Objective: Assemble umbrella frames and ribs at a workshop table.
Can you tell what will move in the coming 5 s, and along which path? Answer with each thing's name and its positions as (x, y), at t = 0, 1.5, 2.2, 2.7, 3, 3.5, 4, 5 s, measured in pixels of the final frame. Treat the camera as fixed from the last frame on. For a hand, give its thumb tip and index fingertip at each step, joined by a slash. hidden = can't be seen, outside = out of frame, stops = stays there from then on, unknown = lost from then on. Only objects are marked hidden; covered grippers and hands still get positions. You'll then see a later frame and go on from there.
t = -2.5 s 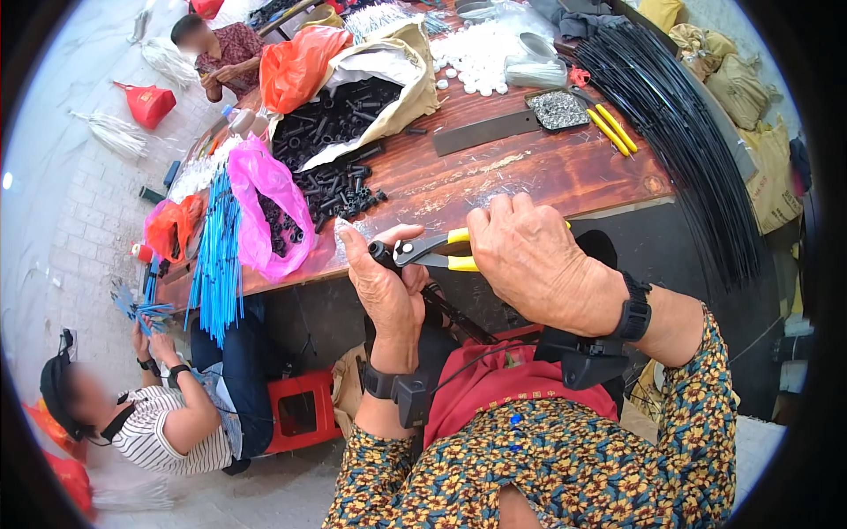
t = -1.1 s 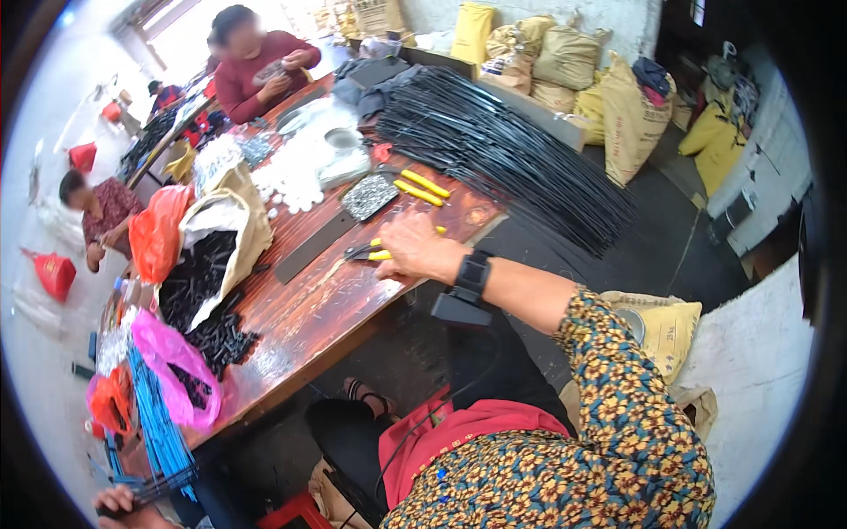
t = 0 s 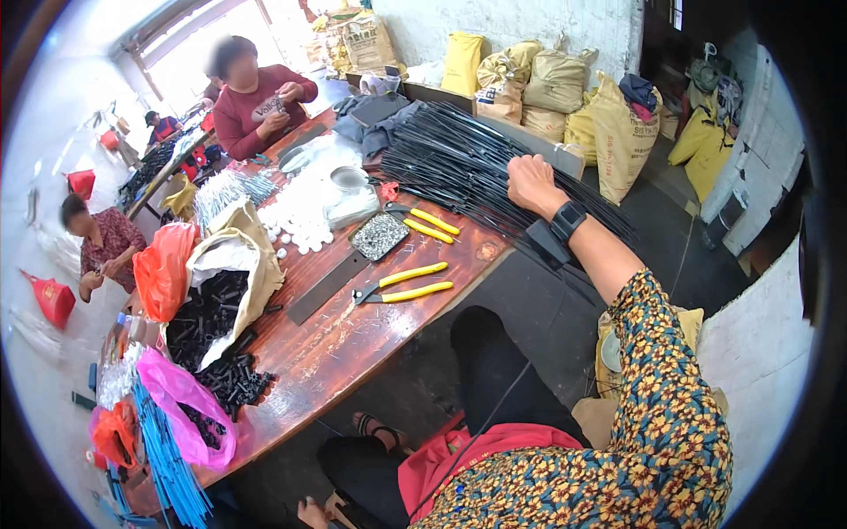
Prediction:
bundle of black umbrella ribs: (510, 183) (478, 107) (478, 27) (464, 92) (406, 179) (265, 375) (299, 413) (357, 453)
left hand: (308, 495)/(307, 495) (312, 459)/(304, 449) (309, 443)/(308, 433) (320, 424)/(318, 413) (305, 419)/(305, 405) (314, 386)/(301, 349) (329, 432)/(312, 380) (354, 451)/(350, 433)
right hand: (517, 179)/(518, 179) (478, 121)/(491, 123) (466, 26)/(470, 43) (457, 108)/(457, 121) (403, 194)/(413, 200) (377, 412)/(364, 397) (406, 441)/(395, 434) (427, 439)/(438, 430)

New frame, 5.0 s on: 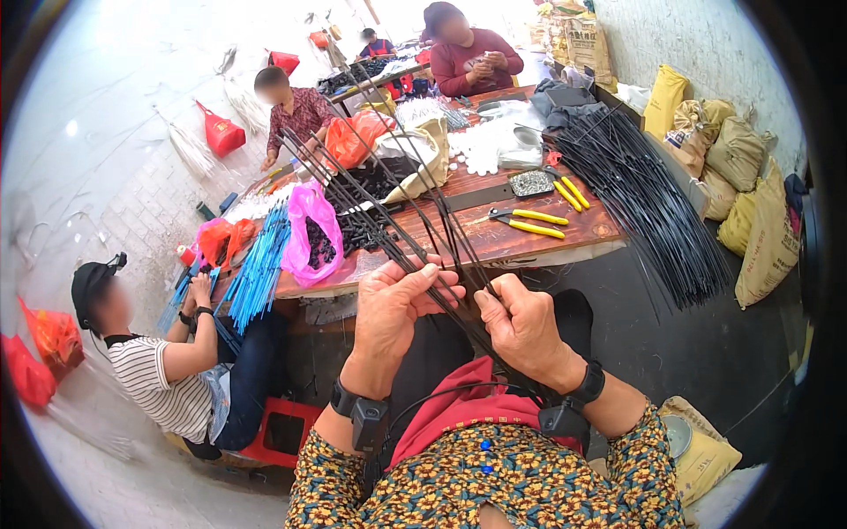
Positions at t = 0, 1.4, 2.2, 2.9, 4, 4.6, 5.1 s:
bundle of black umbrella ribs: (430, 271) (439, 299) (362, 255) (365, 248) (404, 239) stops
few black umbrella ribs: hidden hidden (633, 179) (652, 128) (592, 223) (680, 173) (637, 107)
left hand: (430, 267)/(436, 259) (404, 246)/(441, 237) (368, 255)/(379, 234) (375, 248)/(387, 229) (417, 244)/(429, 227) (407, 228)/(424, 209) (401, 220)/(420, 205)
right hand: (480, 296)/(492, 298) (447, 351)/(456, 361) (636, 175)/(638, 174) (648, 137)/(654, 142) (579, 232)/(594, 239) (672, 171)/(677, 185) (628, 115)/(626, 118)

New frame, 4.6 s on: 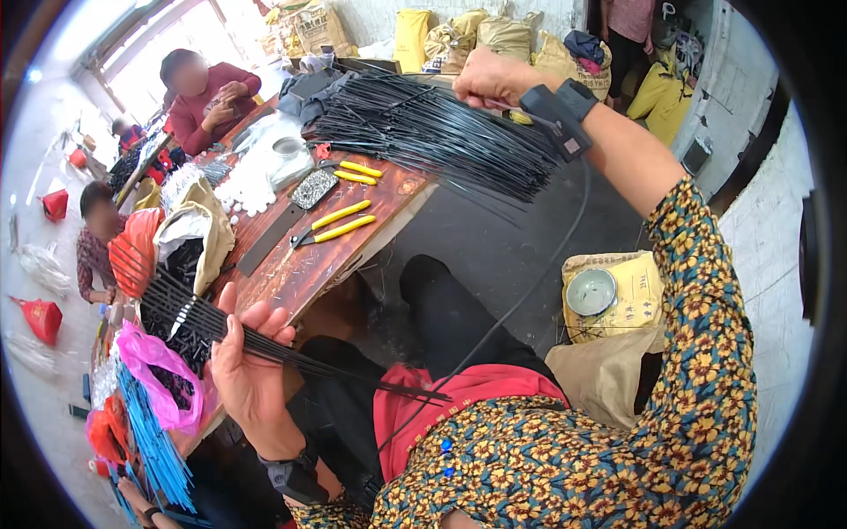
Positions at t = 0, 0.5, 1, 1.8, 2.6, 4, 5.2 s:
bundle of black umbrella ribs: (238, 337) (234, 340) (261, 346) hidden (231, 337) (248, 254) (301, 314)
few black umbrella ribs: (463, 90) (394, 48) (312, 312) hidden hidden hidden hidden
left hand: (224, 323)/(228, 290) (213, 321)/(222, 290) (217, 307)/(216, 275) (195, 342)/(194, 302) (219, 329)/(210, 295) (265, 247)/(272, 222) (315, 311)/(321, 289)
right hand: (454, 92)/(465, 102) (387, 61)/(385, 66) (332, 331)/(324, 297) (557, 170)/(563, 169) (517, 183)/(517, 170) (333, 325)/(320, 325) (341, 346)/(341, 343)

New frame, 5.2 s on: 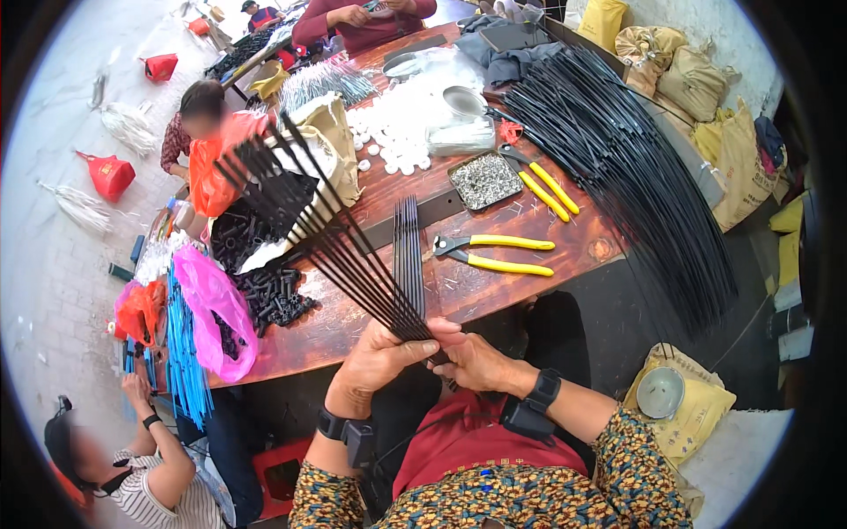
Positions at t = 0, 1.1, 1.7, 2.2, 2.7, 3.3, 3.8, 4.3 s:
bundle of black umbrella ribs: (410, 324) (421, 317) (409, 320) (402, 276) (402, 252) (408, 257) (402, 298) (406, 329)
left hand: (434, 349)/(451, 324) (368, 271)/(386, 231) (377, 264)/(400, 237) (372, 314)/(395, 306) (372, 282)/(397, 278) (373, 267)/(400, 249) (370, 241)/(391, 222) (363, 237)/(385, 222)
right hand: (435, 367)/(435, 361) (443, 354)/(446, 349) (500, 245)/(501, 242) (476, 124)/(472, 121) (475, 128)/(478, 124) (472, 131)/(470, 131) (461, 146)/(460, 145) (460, 231)/(390, 221)

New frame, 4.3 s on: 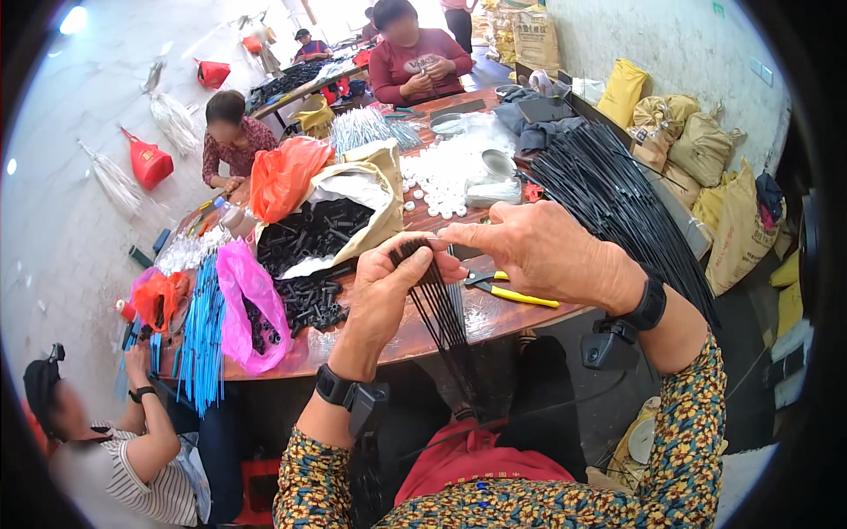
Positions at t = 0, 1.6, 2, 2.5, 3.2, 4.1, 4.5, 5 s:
bundle of black umbrella ribs: (446, 324) (449, 319) (451, 316) (455, 316) (460, 320) (442, 314) (440, 335) (456, 354)
thin silver wire: (437, 239) (449, 238) (451, 232) (448, 231) (433, 237) (402, 346) (393, 409) (435, 495)
left hand: (424, 249)/(440, 241) (454, 260)/(464, 246) (455, 257)/(465, 242) (461, 251)/(467, 243) (461, 252)/(472, 245) (458, 298)/(433, 253) (473, 315)/(473, 266) (465, 298)/(451, 260)
right hand: (495, 252)/(450, 238) (484, 225)/(455, 234) (484, 226)/(460, 230) (484, 219)/(458, 224) (465, 227)/(448, 205) (440, 366)/(438, 347) (445, 373)/(444, 361) (454, 399)/(457, 387)

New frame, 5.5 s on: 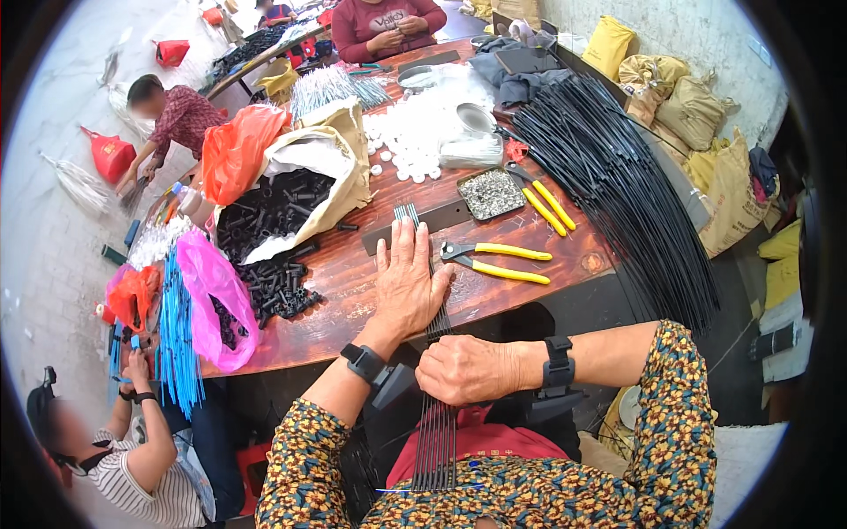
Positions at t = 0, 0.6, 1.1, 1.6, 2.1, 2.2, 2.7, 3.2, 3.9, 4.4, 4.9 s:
bundle of black umbrella ribs: (438, 337) (432, 331) (427, 315) (426, 312) (429, 318) (429, 318) (441, 327) (436, 318) stops
thin silver wire: (431, 489) (417, 428) (416, 353) (419, 347) (418, 358) (420, 363) (448, 470) (430, 348) (477, 370) (464, 386) (450, 398)
right hand: (439, 384)/(442, 373) (441, 364)/(438, 352) (431, 358)/(437, 341) (429, 354)/(433, 340) (432, 353)/(440, 339) (437, 350)/(438, 341) (449, 372)/(446, 358) (416, 201)/(420, 186) (414, 209)/(426, 200) (420, 201)/(426, 199) (461, 153)/(461, 152)

